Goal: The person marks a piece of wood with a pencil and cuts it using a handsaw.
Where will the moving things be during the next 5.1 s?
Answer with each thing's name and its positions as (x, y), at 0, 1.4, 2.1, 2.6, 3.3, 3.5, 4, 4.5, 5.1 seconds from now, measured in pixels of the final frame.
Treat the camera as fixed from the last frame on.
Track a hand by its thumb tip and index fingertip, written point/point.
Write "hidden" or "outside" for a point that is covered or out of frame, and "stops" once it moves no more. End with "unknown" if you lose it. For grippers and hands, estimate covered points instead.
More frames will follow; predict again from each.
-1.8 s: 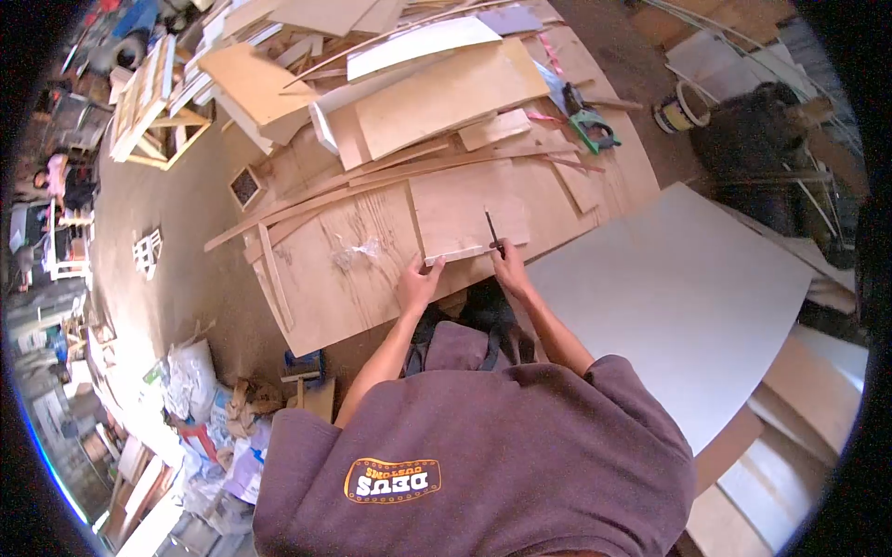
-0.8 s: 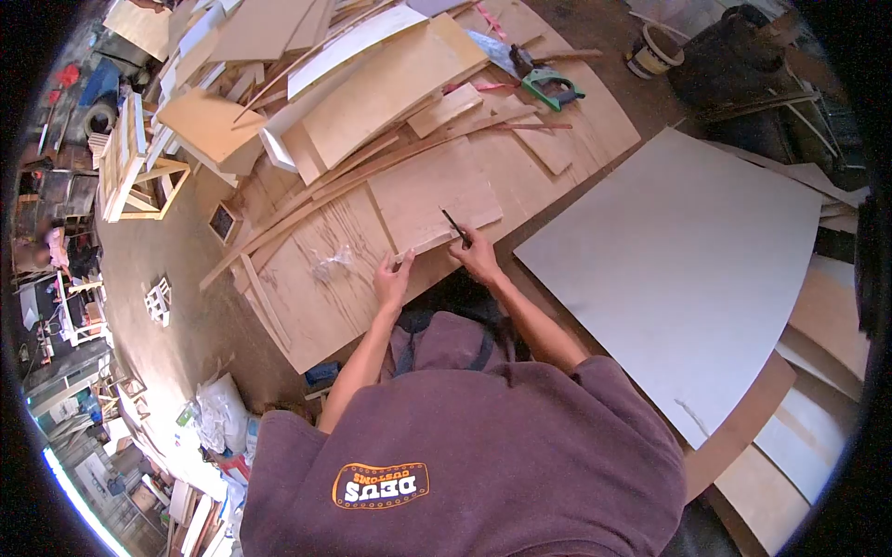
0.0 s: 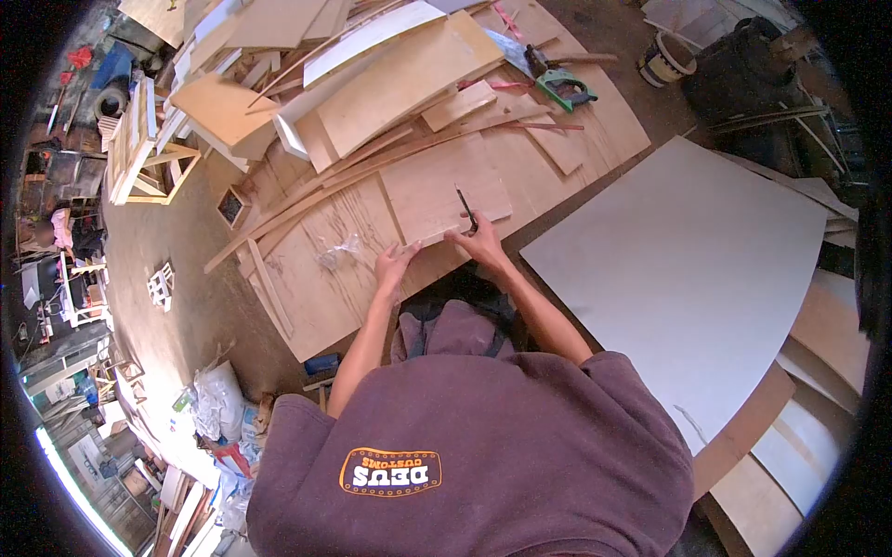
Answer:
dark pencil: (467, 210) (483, 241) (468, 237) (472, 241) (468, 234) (466, 234) (464, 228) (462, 225) (469, 242)
small wooden block: (429, 241) (444, 233) stops
left hand: (419, 244)/(398, 244) (442, 234)/(437, 221) stops
right hand: (447, 235)/(464, 215) (491, 257)/(488, 241) (477, 259)/(476, 245) (480, 263)/(481, 245) (476, 256)/(477, 238) (477, 261)/(479, 239) (472, 257)/(474, 229) (469, 254)/(472, 227) (477, 265)/(476, 238)

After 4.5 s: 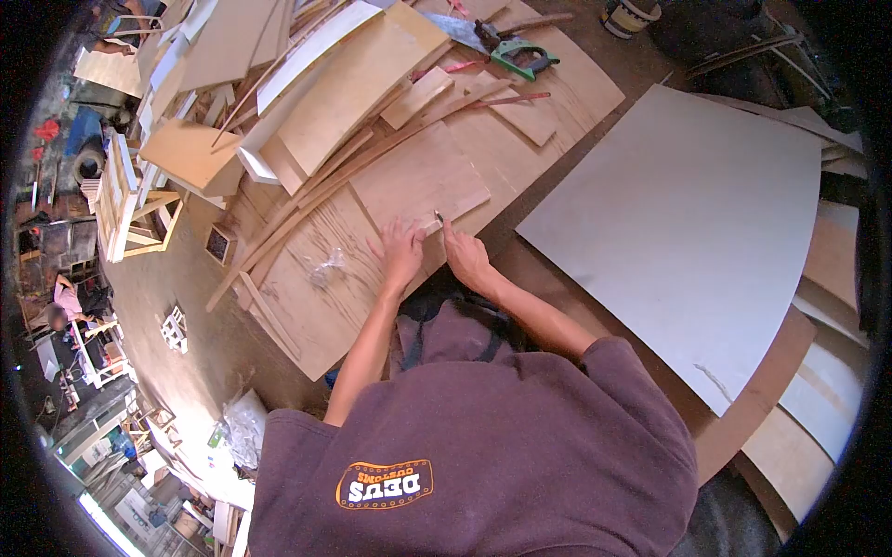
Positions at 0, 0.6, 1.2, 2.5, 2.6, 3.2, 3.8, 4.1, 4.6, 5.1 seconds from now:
dark pencil: (440, 219) (450, 235) (447, 230) (448, 232) (446, 227) (447, 232) (442, 224) (448, 234) (450, 237) (441, 220)
right hand: (453, 247)/(451, 219) (462, 257)/(456, 229) (460, 250)/(454, 227) (464, 255)/(459, 231) (460, 251)/(455, 228) (459, 251)/(453, 226) (457, 250)/(453, 224) (462, 256)/(457, 231) (465, 255)/(463, 244) (453, 239)/(452, 223)

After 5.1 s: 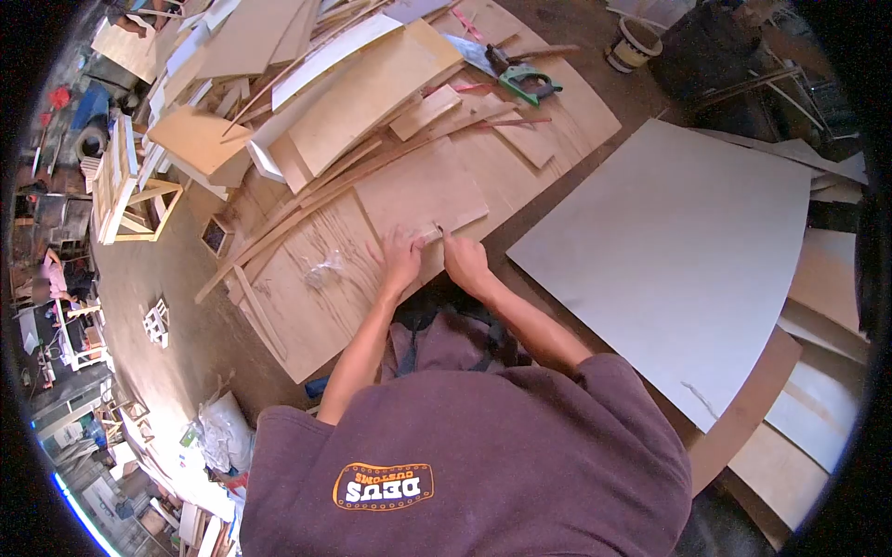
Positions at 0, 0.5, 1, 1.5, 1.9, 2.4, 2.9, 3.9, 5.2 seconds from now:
dark pencil: (440, 230) (452, 242) (458, 221) (439, 237) (428, 224) (437, 167) (456, 147) (451, 132) hidden
small wooden block: (425, 234) (425, 233) (379, 243) (366, 248) (366, 243) (349, 263) (355, 246) stops
square plywood board: (420, 195) (420, 195) (420, 199) (420, 201) (420, 198) (421, 204) (421, 202) (405, 183) (500, 139)
left hand: (419, 242)/(418, 234) (419, 242)/(417, 234) (377, 250)/(368, 240) (364, 253)/(358, 241) (358, 247)/(353, 237) (382, 226)/(356, 216) (428, 222)/(386, 227) (368, 180)/(365, 189) (478, 98)/(441, 89)
right hand: (451, 249)/(450, 234) (462, 263)/(463, 253) (467, 244)/(469, 220) (449, 243)/(452, 213) (438, 236)/(439, 210) (452, 176)/(442, 153) (469, 154)/(460, 138) (465, 135)/(460, 133) (547, 85)/(546, 89)

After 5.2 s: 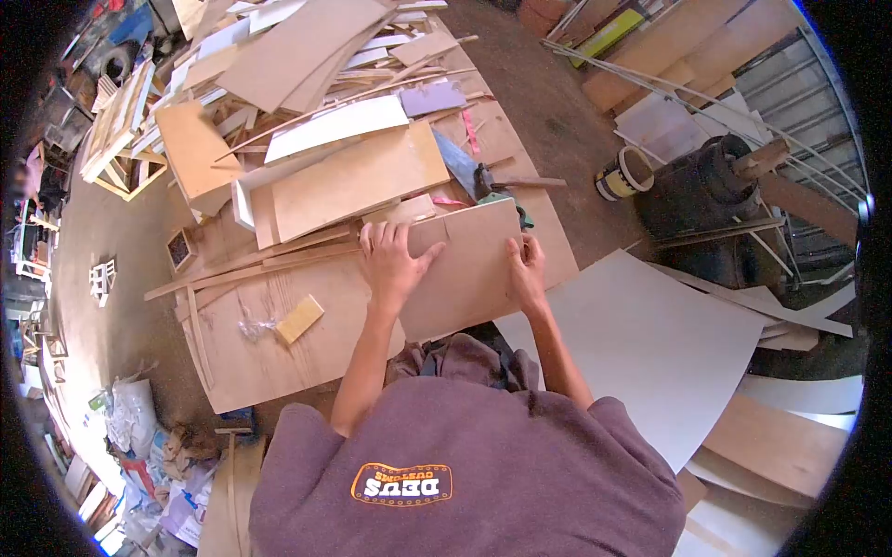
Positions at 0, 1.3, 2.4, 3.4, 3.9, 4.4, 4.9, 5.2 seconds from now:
square plywood board: (454, 270) (512, 253) (461, 273) (558, 215) (562, 214) (568, 209) (556, 223) (562, 218)
green-handled handsaw: (474, 178) (474, 178) (475, 184) (605, 159) (582, 166) (569, 164) stops
wooden-handled hammer: (521, 182) (508, 194) (466, 228) stops
left hand: (440, 245)/(411, 224) (483, 239)/(462, 254) (434, 247)/(411, 257) (548, 186)/(533, 183) (544, 190)/(537, 182) (545, 187)/(540, 181) (526, 209)/(521, 191) (534, 202)/(527, 186)
right hand: (511, 241)/(510, 242) (516, 193)/(516, 192) (495, 237)/(497, 221) (620, 172)/(620, 177) (597, 176)/(597, 185) (588, 182)/(590, 190) stops

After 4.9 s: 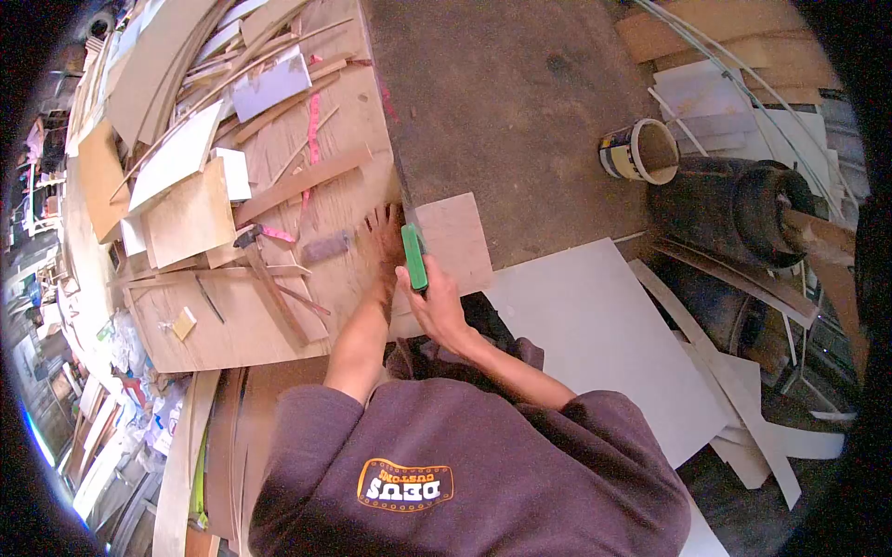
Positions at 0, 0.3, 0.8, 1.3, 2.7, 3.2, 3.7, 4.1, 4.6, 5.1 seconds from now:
green-handled handsaw: (407, 212) (407, 213) (412, 221) (406, 220) (410, 241) (409, 235) (414, 220) (402, 205) (413, 235) (406, 219)
right hand: (402, 270)/(418, 271) (403, 276)/(419, 275) (407, 279)/(425, 267) (405, 284)/(422, 255) (406, 307)/(425, 274) (409, 302)/(426, 271) (409, 269)/(420, 244) (400, 243)/(410, 223) (406, 258)/(414, 239) (405, 219)/(409, 211)

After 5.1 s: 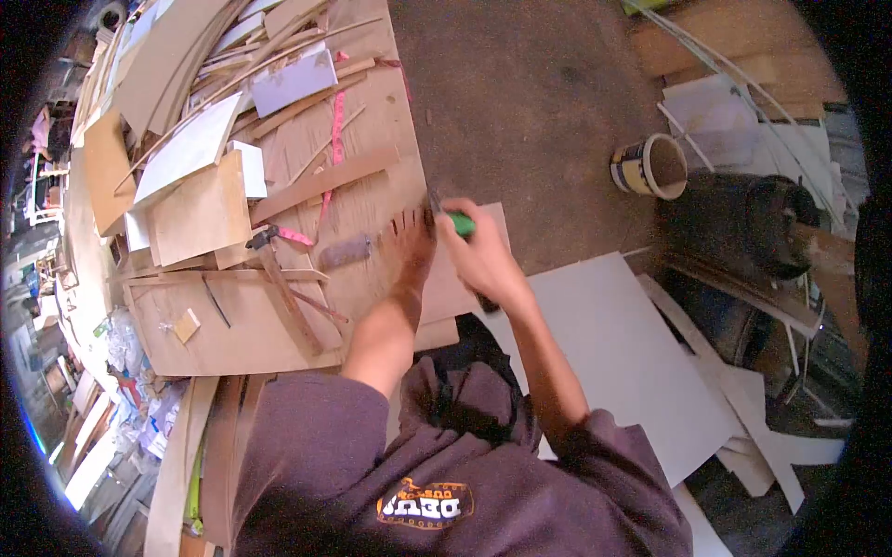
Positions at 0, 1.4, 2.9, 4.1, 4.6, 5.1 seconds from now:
green-handled handsaw: (449, 223) (458, 220) (445, 217) (453, 236) (472, 255) (448, 227)
right hand: (449, 223)/(451, 215) (457, 205)/(456, 204) (451, 216)/(455, 210) (448, 216)/(450, 209) (463, 235)/(463, 221) (435, 211)/(438, 213)

